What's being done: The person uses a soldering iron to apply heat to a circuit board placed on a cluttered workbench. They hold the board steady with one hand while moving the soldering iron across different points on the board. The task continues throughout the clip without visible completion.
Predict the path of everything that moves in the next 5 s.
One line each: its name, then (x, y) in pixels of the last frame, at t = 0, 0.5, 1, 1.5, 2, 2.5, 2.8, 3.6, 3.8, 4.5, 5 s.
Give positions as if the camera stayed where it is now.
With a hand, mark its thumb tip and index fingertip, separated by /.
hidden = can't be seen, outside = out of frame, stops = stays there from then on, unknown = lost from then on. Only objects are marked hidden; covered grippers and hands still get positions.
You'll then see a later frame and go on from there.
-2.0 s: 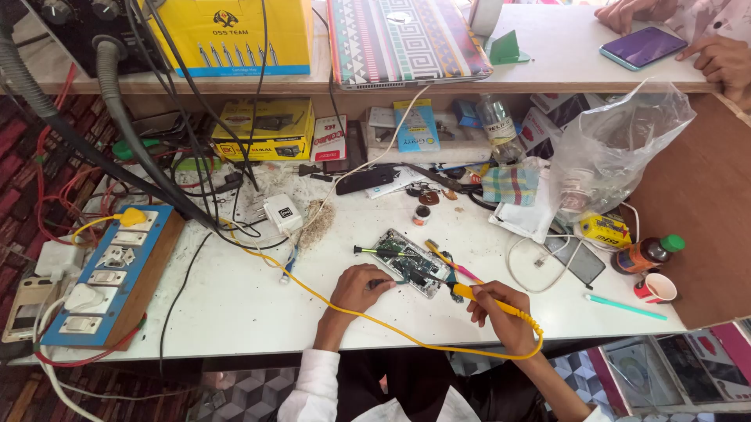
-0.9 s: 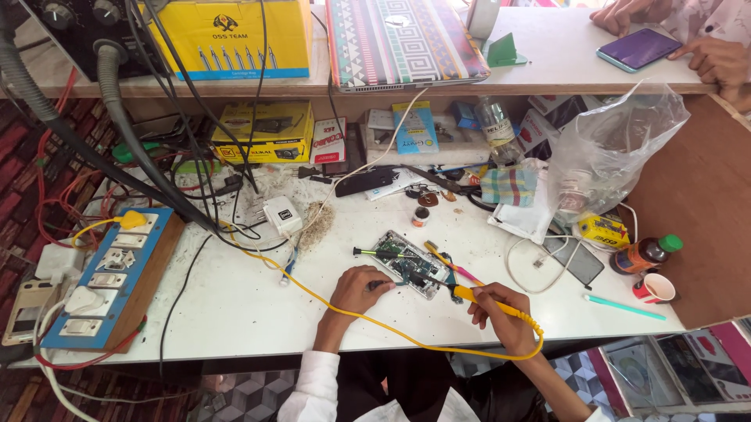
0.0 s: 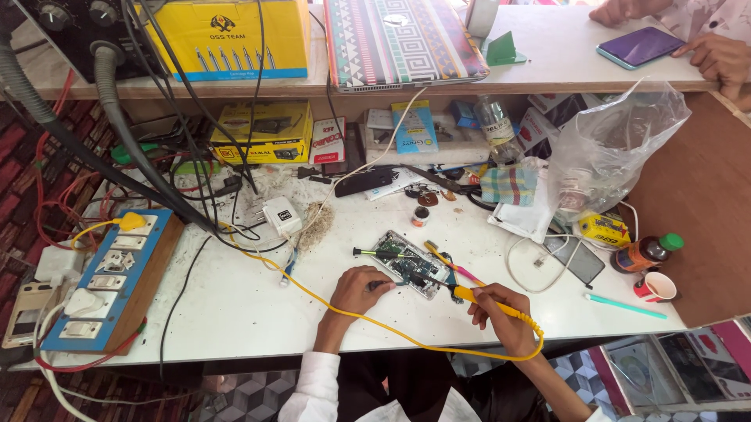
yellow soldering iron: (471, 294) (488, 294) (486, 297) (482, 300) (484, 300) (484, 301) (484, 300) (485, 300) (483, 296) (469, 295) (471, 295)
right hand: (479, 293)/(470, 299) (502, 294)/(491, 298) (496, 295)/(486, 302) (493, 296)/(484, 305) (495, 299)/(485, 305) (496, 299)/(485, 306) (496, 299)/(486, 305) (498, 297)/(487, 304) (495, 294)/(484, 300) (479, 292)/(469, 298) (480, 291)/(470, 297)

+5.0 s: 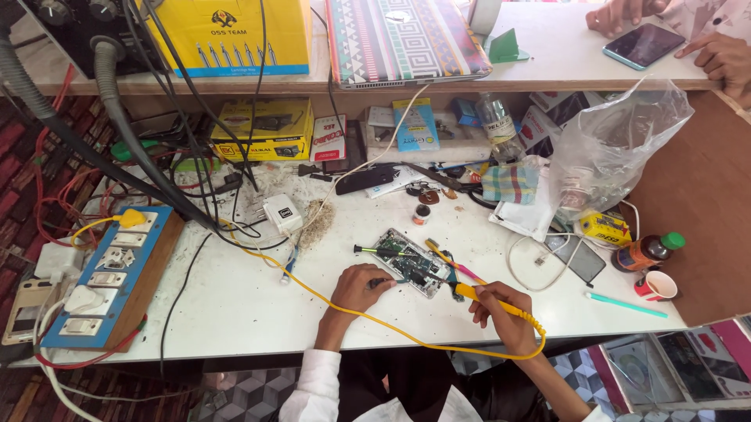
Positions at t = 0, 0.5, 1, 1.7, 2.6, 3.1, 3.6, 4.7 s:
yellow soldering iron: (472, 293) (471, 294) (484, 293) (490, 293) (486, 297) (485, 297) (483, 298) (476, 297)
right hand: (482, 289)/(471, 295) (481, 291)/(471, 297) (494, 291)/(484, 296) (503, 293)/(492, 298) (498, 295)/(488, 302) (497, 296)/(487, 302) (495, 295)/(486, 304) (488, 295)/(477, 301)

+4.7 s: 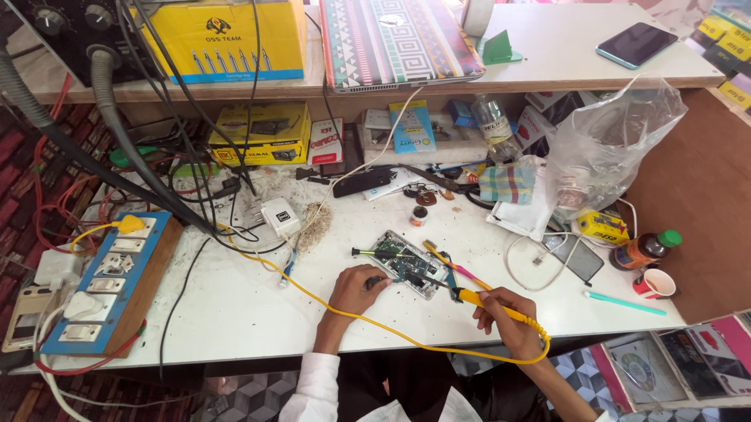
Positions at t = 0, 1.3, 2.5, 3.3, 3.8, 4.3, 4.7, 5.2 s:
left hand: (390, 282)/(386, 277) (391, 282)/(387, 277) (390, 282)/(386, 277) (390, 282)/(386, 278) (384, 271)/(379, 269) stops
right hand: (486, 296)/(475, 302) (486, 297)/(475, 303) (484, 298)/(474, 305) (499, 293)/(490, 299) (500, 292)/(490, 297) (500, 293)/(490, 298) (496, 295)/(486, 301) (495, 295)/(484, 301)

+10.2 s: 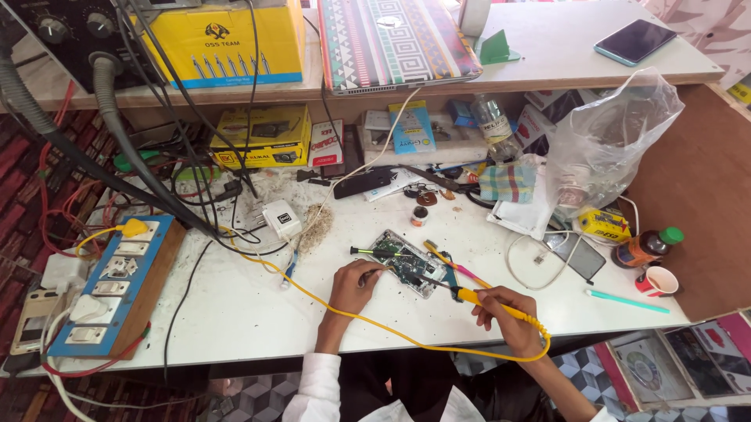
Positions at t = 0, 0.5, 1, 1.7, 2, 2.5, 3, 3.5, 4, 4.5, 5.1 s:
yellow soldering iron: (473, 297) (472, 300) (471, 300) (469, 304) (468, 307) (469, 306) (470, 306) (468, 307) (453, 276) (444, 275) (445, 265)
right hand: (484, 296)/(475, 297) (481, 299)/(472, 301) (480, 300)/(471, 302) (476, 304)/(468, 301) (475, 306)/(467, 303) (476, 305)/(469, 301) (478, 305)/(470, 304) (473, 305)/(469, 310) (454, 268)/(456, 281) (448, 277)/(447, 274) (443, 255)/(450, 272)

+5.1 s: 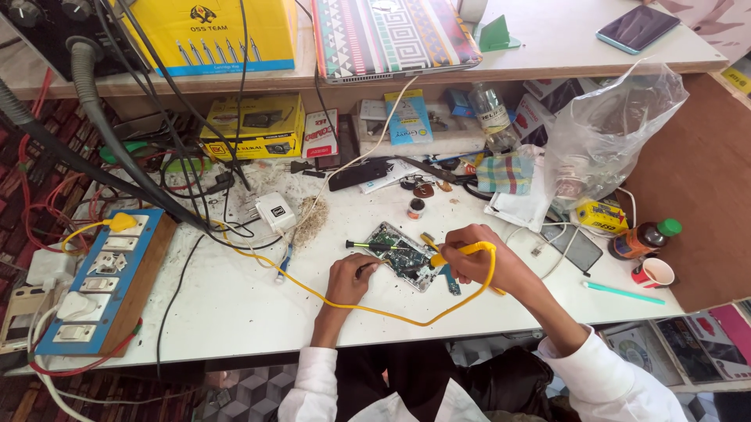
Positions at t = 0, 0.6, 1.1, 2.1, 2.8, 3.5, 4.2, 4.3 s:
yellow soldering iron: (442, 259) (442, 255) (445, 257) (444, 261) (450, 263) (447, 265) (466, 268) (466, 272)
right hand: (441, 249)/(448, 266) (444, 246)/(448, 261) (452, 247)/(454, 264) (449, 249)/(451, 266) (456, 251)/(451, 266) (451, 264)/(448, 268) (476, 263)/(467, 269) (477, 268)/(467, 274)

